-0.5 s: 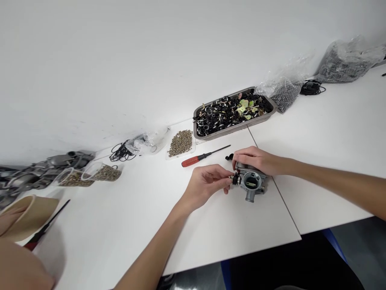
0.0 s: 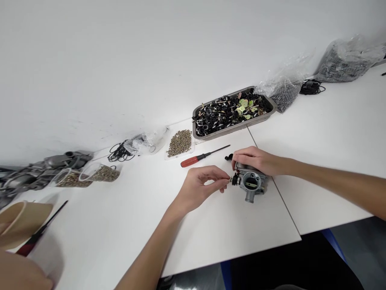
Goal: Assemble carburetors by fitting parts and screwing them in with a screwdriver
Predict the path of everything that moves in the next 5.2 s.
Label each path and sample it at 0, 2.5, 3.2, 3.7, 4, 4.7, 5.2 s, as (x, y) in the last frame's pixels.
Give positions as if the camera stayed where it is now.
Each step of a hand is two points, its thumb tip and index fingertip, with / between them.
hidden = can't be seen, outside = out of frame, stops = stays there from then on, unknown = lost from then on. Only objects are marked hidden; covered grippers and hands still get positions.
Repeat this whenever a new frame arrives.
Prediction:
red-handled screwdriver: (202, 156) (202, 156) (202, 156) (202, 155) (191, 153) (153, 146) (154, 150)
round brass throttle plate: hidden hidden hidden hidden (245, 109) (237, 106) (239, 128)

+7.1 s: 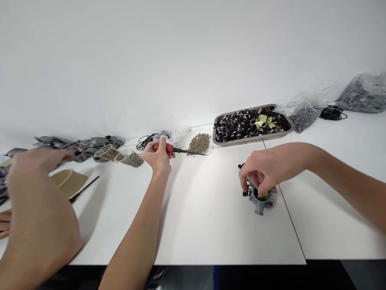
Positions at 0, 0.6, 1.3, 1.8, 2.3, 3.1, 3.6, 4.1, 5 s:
red-handled screwdriver: (177, 150) (176, 150) (174, 146) (194, 147) (196, 147) (210, 97) (203, 118) (200, 128) (240, 138)
gray metal carburetor: (260, 197) (260, 197) (260, 197) (260, 197) (260, 197) (260, 197) (258, 190) stops
small brass screw: hidden hidden hidden (227, 159) (229, 160) (246, 142) (247, 166) (248, 184) (255, 162)
left hand: (165, 137)/(163, 144) (166, 138)/(163, 143) (159, 134)/(164, 141) (177, 132)/(184, 139) (179, 129)/(185, 139) (223, 71)/(216, 93) unknown
right hand: (261, 197)/(252, 194) (255, 192)/(247, 184) (251, 165)/(251, 163) (231, 168)/(229, 158) (226, 166)/(232, 165) (246, 147)/(250, 146) (270, 217)/(236, 184) (261, 213)/(240, 191) (258, 212)/(241, 187)

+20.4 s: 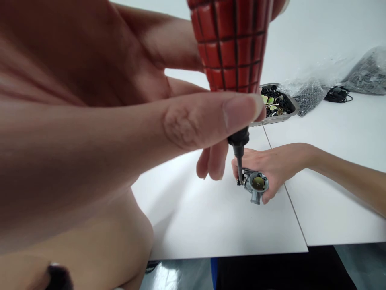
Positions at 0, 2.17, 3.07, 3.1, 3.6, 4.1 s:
small brass screw: hidden (251, 191) (242, 168) (243, 168) (248, 165) (249, 167)
right hand: (266, 207)/(241, 181) (256, 206)/(247, 187) (243, 177)/(241, 168) (243, 176)/(241, 167) (249, 172)/(250, 166) (251, 174)/(250, 167)

